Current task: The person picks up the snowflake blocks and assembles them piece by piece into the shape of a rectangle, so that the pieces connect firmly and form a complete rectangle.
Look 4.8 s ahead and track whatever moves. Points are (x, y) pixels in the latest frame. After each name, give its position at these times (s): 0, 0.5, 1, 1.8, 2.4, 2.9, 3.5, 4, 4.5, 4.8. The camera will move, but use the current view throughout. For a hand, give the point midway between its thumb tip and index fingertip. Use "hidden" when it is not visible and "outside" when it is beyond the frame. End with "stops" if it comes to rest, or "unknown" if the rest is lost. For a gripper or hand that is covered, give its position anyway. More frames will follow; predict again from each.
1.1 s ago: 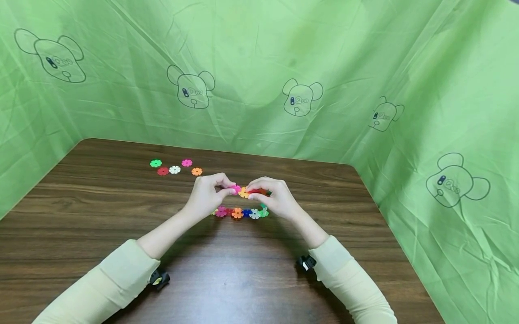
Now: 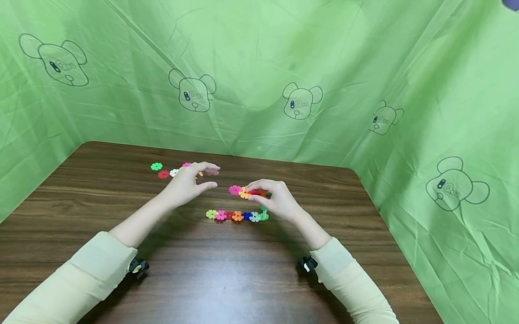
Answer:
orange snowflake block: (200, 174) (200, 174) (200, 174) (199, 181) (199, 181) (199, 178) (212, 179) (223, 184) (232, 189) (234, 191)
left hand: (216, 178) (200, 173) (196, 176) (196, 182) (197, 183) (196, 176) (210, 177) (219, 182) (228, 187) (230, 188)

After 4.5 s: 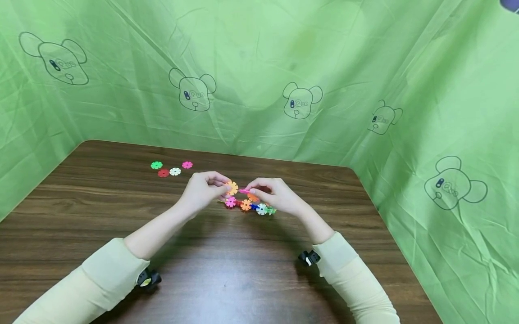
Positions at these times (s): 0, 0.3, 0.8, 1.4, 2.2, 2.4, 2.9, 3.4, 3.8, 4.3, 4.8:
orange snowflake block: (232, 188) (234, 190) (234, 189) (235, 193) (238, 192) (240, 190) stops
left hand: (228, 186) (230, 188) (230, 188) (232, 190) (214, 181) (201, 174) (190, 167) (187, 166) (189, 171) (188, 175) (193, 168)

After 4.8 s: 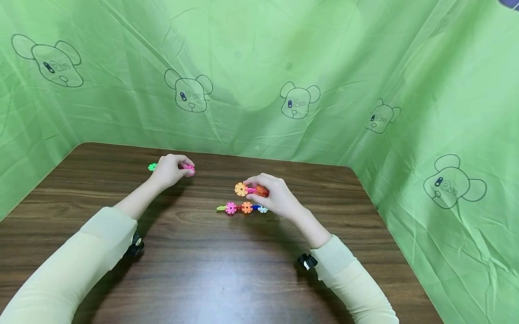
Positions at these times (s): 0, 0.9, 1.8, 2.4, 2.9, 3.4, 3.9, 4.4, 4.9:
multicolored snowflake block assembly: (247, 202) (247, 203) (246, 208) stops
pink snowflake block: (190, 167) (212, 177) (227, 190) (229, 191) (229, 191) (229, 194) (230, 194) (231, 192) (232, 187)
left hand: (190, 169) (209, 176) (224, 191) (227, 192) (228, 192) (228, 194) (229, 195) (230, 194) (218, 184)

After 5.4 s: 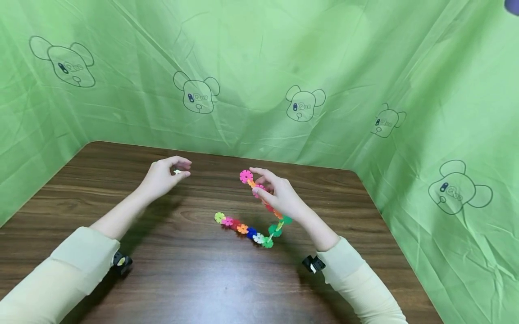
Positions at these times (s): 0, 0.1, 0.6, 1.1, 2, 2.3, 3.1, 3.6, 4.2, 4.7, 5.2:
multicolored snowflake block assembly: (256, 219) (256, 220) (251, 222) (245, 223) (241, 225) (241, 226) (238, 230) (236, 224) (236, 218) stops
orange snowflake block: (252, 184) (253, 183) (259, 185) (259, 189) (259, 194) (259, 196) (258, 203) (258, 196) (257, 192) stops
pink snowflake block: (246, 176) (248, 174) (256, 176) (257, 181) (259, 185) (259, 187) (258, 194) (259, 187) (257, 182) stops
white snowflake block: (177, 172) (177, 172) (178, 172) (178, 172) (177, 166) (187, 164) (214, 176) (229, 178) (241, 181) (246, 179) (246, 182)
left hand: (188, 168) (184, 167) (177, 168) (176, 172) (174, 164) (184, 162) (211, 175) (225, 178) (239, 180) (243, 180) (244, 183)
right hand: (250, 181) (251, 179) (257, 181) (256, 186) (258, 191) (259, 192) (257, 192) (258, 185) (256, 180) stops

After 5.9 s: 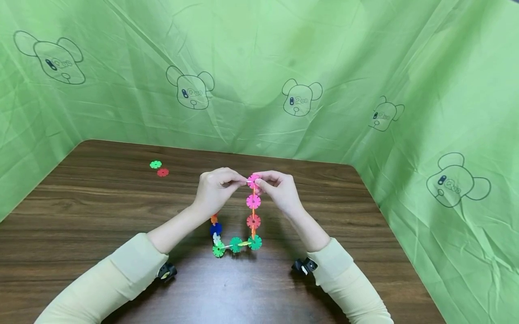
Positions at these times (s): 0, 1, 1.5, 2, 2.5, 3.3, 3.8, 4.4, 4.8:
orange snowflake block: (255, 191) (258, 192) (262, 192) (266, 194) stops
pink snowflake block: (254, 182) (259, 182) (265, 182) (268, 184) stops
white snowflake block: (245, 181) (249, 181) (255, 183) (259, 184) stops
red snowflake block: (163, 172) (163, 172) (163, 172) (163, 172) (163, 172) (161, 176) (160, 174) (173, 166) (188, 163)
left hand: (244, 181) (237, 180) (202, 163) (172, 157) (161, 170) (160, 175) (159, 174) (173, 161) (188, 160)
right hand: (253, 179) (259, 180) (263, 183) (267, 184) (266, 185) (265, 186) stops

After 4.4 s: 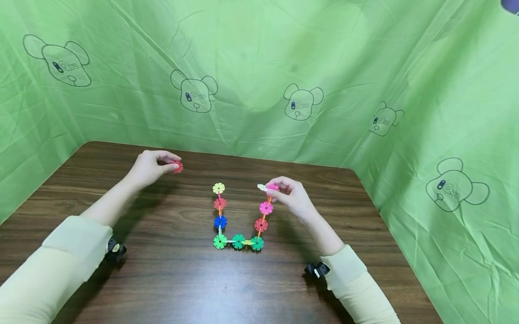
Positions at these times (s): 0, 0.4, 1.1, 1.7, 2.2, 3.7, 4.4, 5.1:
red snowflake block: (178, 167) (193, 165) (227, 171) (246, 181) (252, 183) stops
left hand: (176, 163) (191, 162) (224, 169) (243, 178) (251, 181) (249, 181) (247, 180) (250, 185)

